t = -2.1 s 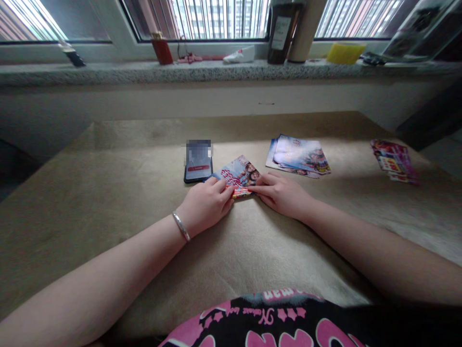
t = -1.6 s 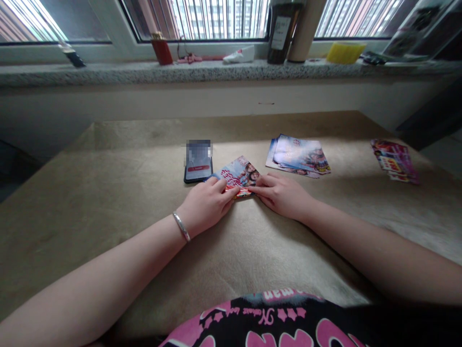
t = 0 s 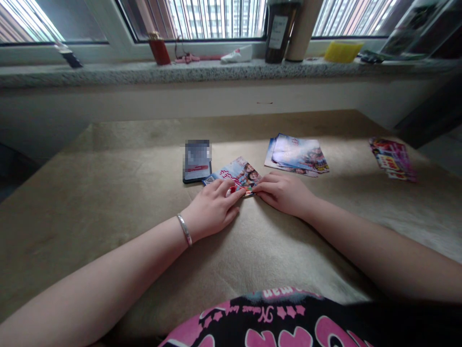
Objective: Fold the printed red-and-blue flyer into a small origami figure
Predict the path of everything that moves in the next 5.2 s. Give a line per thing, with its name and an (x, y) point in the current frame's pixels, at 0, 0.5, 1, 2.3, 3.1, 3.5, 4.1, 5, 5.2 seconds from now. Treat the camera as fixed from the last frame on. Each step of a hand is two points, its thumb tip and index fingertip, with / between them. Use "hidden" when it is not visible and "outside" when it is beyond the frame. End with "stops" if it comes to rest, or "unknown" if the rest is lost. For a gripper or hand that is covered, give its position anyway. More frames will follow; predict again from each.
left hand: (239, 207)/(246, 190) (242, 215)/(245, 191) (243, 217)/(248, 193) (240, 216)/(249, 198) stops
right hand: (259, 193)/(254, 193) (259, 194)/(256, 197) (259, 194)/(255, 197) (267, 195)/(253, 199) (272, 191)/(263, 196) (278, 189)/(267, 196) (287, 187)/(277, 196) (266, 199)/(251, 200) (265, 198)/(248, 200)

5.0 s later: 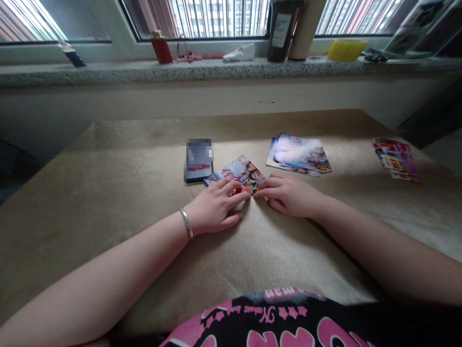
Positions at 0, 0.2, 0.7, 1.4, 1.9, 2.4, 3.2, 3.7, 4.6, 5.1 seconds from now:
left hand: (242, 215)/(251, 196) (243, 215)/(251, 196) (243, 211)/(250, 197) (233, 208)/(243, 201) (226, 206)/(236, 204) (222, 203)/(228, 206) (219, 202)/(222, 207) (222, 203)/(226, 207) (225, 199)/(227, 200) (235, 205)/(247, 195)
right hand: (269, 198)/(254, 199) (268, 198)/(251, 199) (268, 196)/(252, 200) (269, 196)/(253, 199) (269, 196)/(252, 199) (269, 195)/(253, 200) (268, 199)/(254, 200) (268, 196)/(255, 200) (286, 182)/(281, 191) (276, 188)/(264, 190)

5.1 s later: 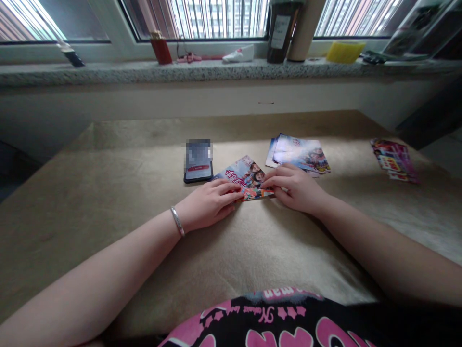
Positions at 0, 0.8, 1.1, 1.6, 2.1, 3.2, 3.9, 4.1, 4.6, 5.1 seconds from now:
red-and-blue printed flyer: (245, 179) (253, 194) (253, 192) (250, 188) (250, 187) (252, 180) (260, 182) stops
left hand: (234, 205)/(246, 196) (234, 207)/(246, 208) (234, 204)/(243, 202) (234, 201)/(238, 186) (235, 214)/(244, 202) (232, 202)/(242, 190) (233, 204)/(239, 200) (234, 202)/(243, 199) (233, 205)/(246, 194) (236, 210)/(247, 198)
right hand: (275, 188)/(263, 191) (266, 192)/(257, 176) (268, 191)/(260, 178) (266, 190)/(258, 175) (266, 190)/(258, 174) (272, 196)/(262, 196) (272, 189)/(276, 195) (270, 187)/(275, 193) (267, 185)/(269, 188) (268, 184)/(269, 184)

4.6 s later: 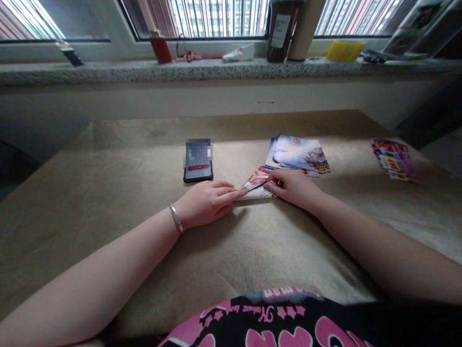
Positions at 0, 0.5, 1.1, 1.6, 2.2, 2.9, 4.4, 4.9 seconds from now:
left hand: (233, 205)/(246, 194) (235, 210)/(247, 198) (235, 209)/(245, 197) (235, 211)/(247, 197) (235, 211)/(249, 199) (234, 209)/(245, 200) (236, 212)/(246, 200) (236, 206)/(242, 205)
right hand: (267, 185)/(269, 188) (267, 183)/(269, 184) (268, 186)/(273, 188) (272, 182)/(275, 183) (251, 192)/(254, 191) stops

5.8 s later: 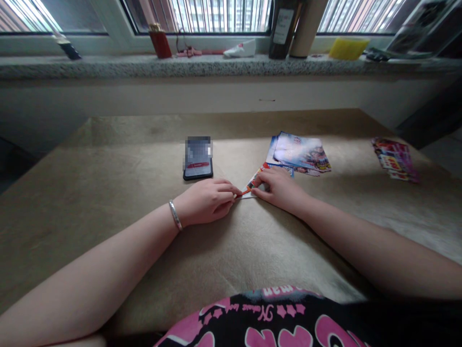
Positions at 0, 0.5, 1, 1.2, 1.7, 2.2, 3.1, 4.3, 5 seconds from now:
red-and-blue printed flyer: (257, 177) (249, 188) (257, 174) (260, 173) (259, 173) (260, 173) (260, 173) (259, 177) (256, 176)
left hand: (232, 202)/(237, 206) (234, 207)/(245, 201) (234, 206)/(247, 199) (234, 205)/(245, 201) (237, 206)/(246, 199) (233, 204)/(240, 203) (231, 203)/(240, 202) (232, 206)/(244, 201) (235, 208)/(244, 200)
right hand: (252, 190)/(255, 190) (252, 192)/(249, 195) (254, 197)/(244, 200) (253, 197)/(246, 200) (253, 197)/(245, 198) (254, 198)/(248, 199) (255, 198)/(248, 199) (263, 196)/(258, 199) (256, 196)/(250, 198)

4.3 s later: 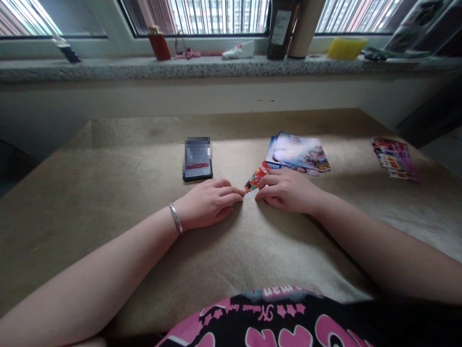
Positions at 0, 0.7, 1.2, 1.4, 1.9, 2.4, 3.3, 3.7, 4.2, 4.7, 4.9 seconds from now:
left hand: (232, 207)/(243, 202) (234, 209)/(244, 201) (234, 210)/(245, 200) (234, 210)/(245, 199) (235, 209)/(247, 197) (234, 208)/(247, 198) (234, 208)/(247, 198) (234, 208)/(247, 199) (234, 208)/(240, 203) (234, 206)/(240, 203) (230, 202)/(234, 205)
right hand: (263, 197)/(258, 200) (255, 197)/(250, 199) (262, 195)/(258, 199) (264, 194)/(260, 198) (259, 192)/(254, 195) (264, 190)/(259, 194) (280, 185)/(274, 191) (283, 185)/(277, 192) (286, 185)/(280, 192) (268, 192)/(257, 195) (275, 190)/(264, 194)

